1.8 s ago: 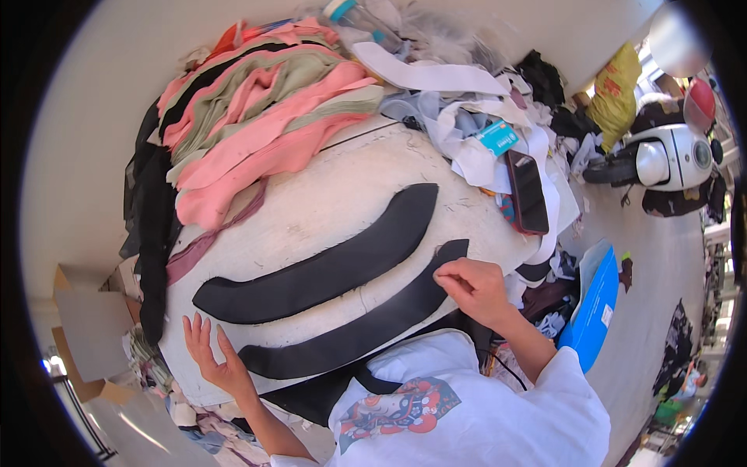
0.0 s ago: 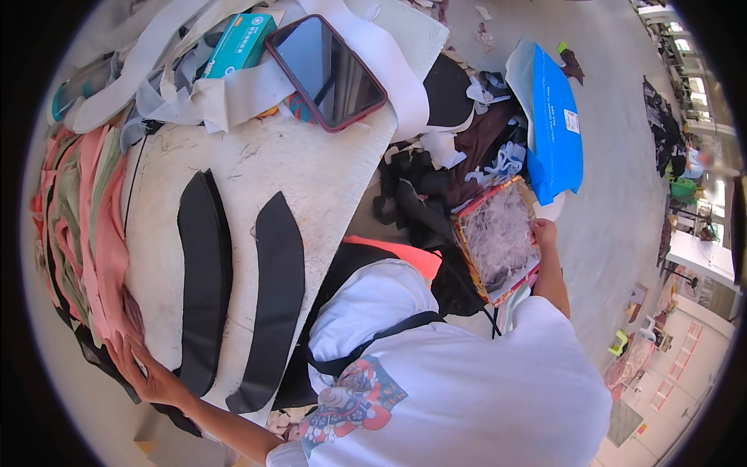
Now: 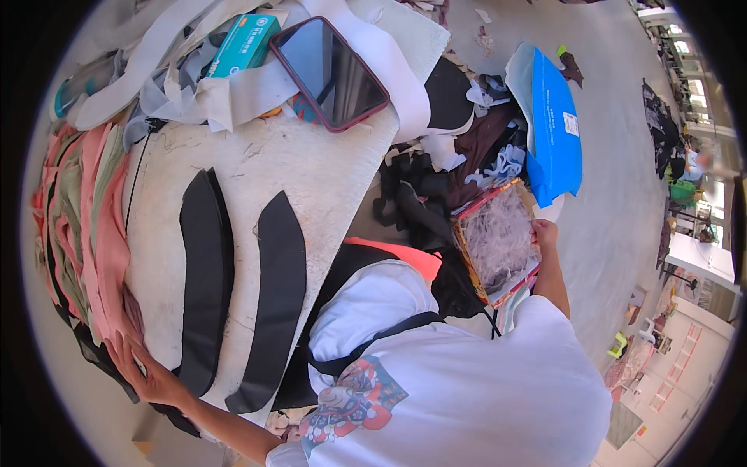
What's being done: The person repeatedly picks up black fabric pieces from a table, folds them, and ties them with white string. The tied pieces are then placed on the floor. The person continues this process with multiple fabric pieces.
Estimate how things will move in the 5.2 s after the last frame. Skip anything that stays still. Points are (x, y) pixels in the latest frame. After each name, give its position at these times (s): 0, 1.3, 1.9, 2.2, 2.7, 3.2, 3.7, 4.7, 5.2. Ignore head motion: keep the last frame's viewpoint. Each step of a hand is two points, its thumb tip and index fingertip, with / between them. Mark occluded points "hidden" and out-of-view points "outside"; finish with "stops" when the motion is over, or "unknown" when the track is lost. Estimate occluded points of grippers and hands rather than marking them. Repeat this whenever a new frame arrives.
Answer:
thick stack of curved black fabric pieces: (209, 284) (209, 284) (209, 284) (209, 284) (209, 284) (209, 284) (209, 284) (231, 291) (204, 308)
bunch of translucent white strips: (515, 235) (168, 71) (172, 104) stops
thin white tie string: hidden hidden hidden outside hidden (105, 75) (122, 175) (222, 145) (238, 210)
left hand: (131, 345)/(123, 334) (169, 409)/(164, 407) (135, 335)/(125, 335) (126, 328)/(115, 325) (51, 136)/(61, 117) (83, 121)/(86, 117) (95, 218)/(94, 215) (233, 199)/(211, 195) (195, 214)/(176, 195)
right hand: (535, 218)/(531, 222) (139, 13)/(145, 14) (208, 9)/outside outside unknown

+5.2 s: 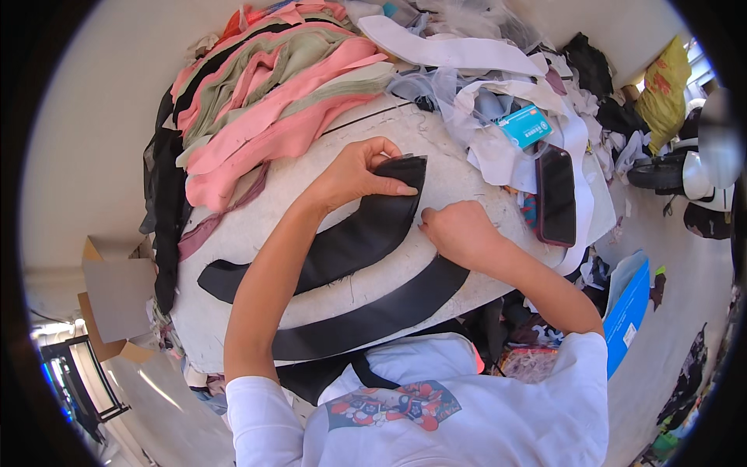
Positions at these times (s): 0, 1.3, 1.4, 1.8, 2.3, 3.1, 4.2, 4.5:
thin white tie string: (420, 219) (403, 220) (401, 194) (401, 205) (393, 214) (401, 211) (411, 221) (411, 218)
left hand: (404, 193)/(400, 165) (381, 187)/(379, 194) (387, 186)/(389, 196) (395, 213)/(395, 212) (386, 209)/(383, 206) (386, 212)/(388, 207) (405, 228)/(406, 220) (402, 226)/(402, 220)
right hand: (425, 228)/(434, 227) (422, 251)/(441, 247) (416, 234)/(437, 233) (390, 171)/(403, 181) (403, 225)/(407, 225) (418, 212)/(411, 207) (419, 233)/(427, 236) (420, 215)/(408, 193)

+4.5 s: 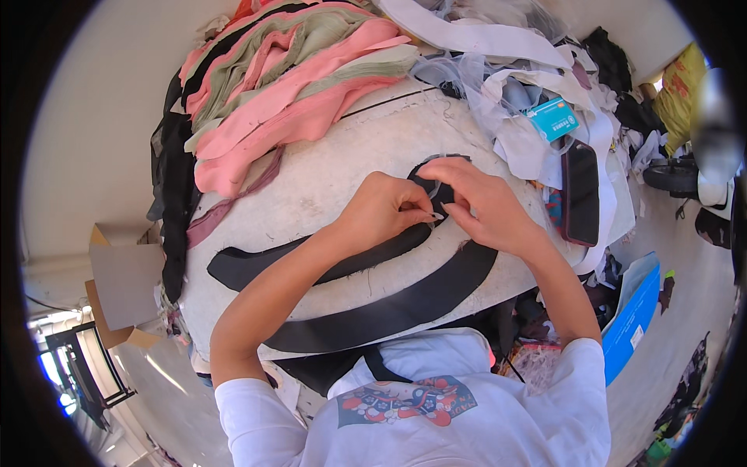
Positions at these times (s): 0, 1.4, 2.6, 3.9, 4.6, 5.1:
thin white tie string: (435, 210) (428, 200) (428, 195) (416, 205) stops
thin white tie string: hidden hidden hidden (529, 116) (401, 49) (204, 258)
left hand: (424, 217)/(425, 211) (413, 203)/(418, 196) (407, 203)/(416, 193) (376, 207)/(375, 196) (396, 118)/(408, 100) (185, 283)/(186, 285)
right hand: (445, 206)/(434, 183) (434, 197)/(431, 189) (445, 197)/(438, 187) (533, 123)/(541, 119) (427, 38)/(435, 34) (225, 229)/(234, 223)

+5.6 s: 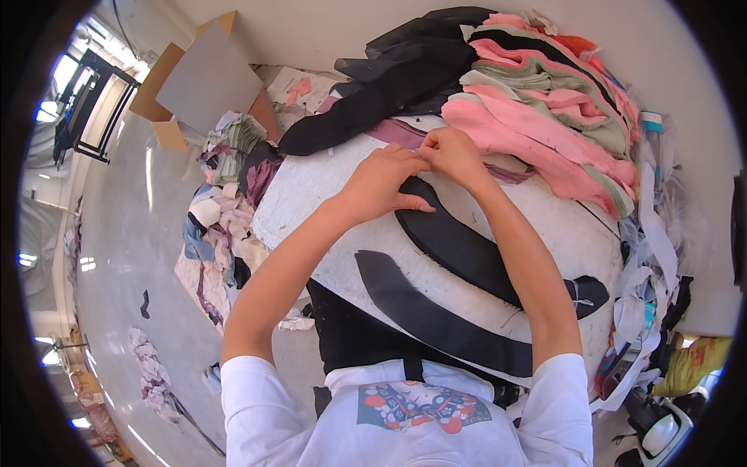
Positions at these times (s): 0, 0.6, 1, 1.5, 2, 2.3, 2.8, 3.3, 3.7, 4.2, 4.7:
thin white tie string: (420, 155) (420, 179) (403, 282) (418, 292) (415, 199) (409, 227) (438, 209) (440, 211) (434, 208) (429, 222) (443, 213)
left hand: (424, 209)/(422, 167) (418, 225)/(419, 191) (386, 192)/(384, 179) (404, 280)/(414, 278) (417, 208)/(423, 214) (420, 232)/(426, 240) (424, 209)/(433, 212) (421, 225)/(434, 218) (419, 215)/(425, 208) (415, 233)/(408, 234) (434, 212)/(432, 216)
right hand: (421, 153)/(426, 156) (427, 183)/(430, 182) (439, 192)/(444, 195) (446, 199)/(454, 197) (446, 196)/(445, 193) (411, 220)/(410, 208) (445, 208)/(437, 199) (441, 207)/(431, 199) (437, 205)/(431, 196) (457, 203)/(457, 200) (463, 210)/(464, 207)

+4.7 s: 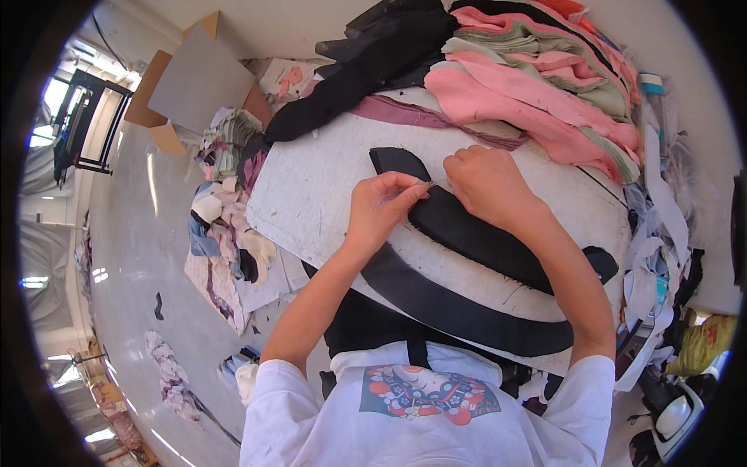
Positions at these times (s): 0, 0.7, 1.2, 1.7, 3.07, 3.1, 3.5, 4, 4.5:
thick stack of curved black fabric pieces: (479, 239) (479, 239) (479, 239) (479, 239) (483, 238) (485, 239) (493, 235) (500, 233) (500, 233)
thin white tie string: (431, 186) (438, 190) (430, 191) (427, 184) (427, 203) stops
left hand: (423, 185)/(422, 190) (424, 194)/(422, 191) (412, 191)/(414, 186) (413, 183)/(416, 181) (414, 215)/(425, 174) (412, 217)/(424, 174) (405, 227)/(406, 174) (375, 190)/(376, 146) (411, 162)/(429, 146)
right hand: (455, 181)/(456, 179) (444, 184)/(443, 181) (440, 193)/(442, 188) (430, 181)/(424, 174) (529, 252)/(539, 223) (531, 262)/(544, 229) (541, 275)/(552, 231) (650, 274)/(656, 276) (671, 264)/(672, 262)

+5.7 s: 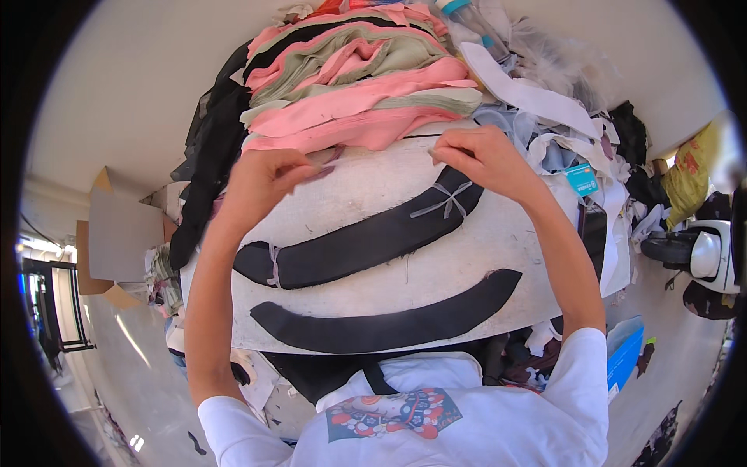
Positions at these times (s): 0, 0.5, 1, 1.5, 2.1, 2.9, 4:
thick stack of curved black fabric pieces: (371, 242) (360, 243) (386, 242) (346, 248) stops
thin white tie string: (451, 198) (451, 198) (437, 206) (448, 190) stops
thin white tie string: (379, 159) (416, 140) (413, 159) (409, 181) (399, 185) (406, 230) (387, 230)
left hand: (307, 167)/(300, 168) (468, 184)/(440, 166) (464, 187)/(453, 151) (373, 165)/(384, 144) (376, 185)/(357, 196) (399, 240)/(402, 230) (374, 227)/(380, 220)
right hand: (436, 155)/(441, 162) (424, 137)/(431, 135) (459, 191)/(462, 187) (444, 249)/(456, 246) (443, 252)/(454, 252) (402, 223)/(423, 232) (405, 225)/(402, 215)

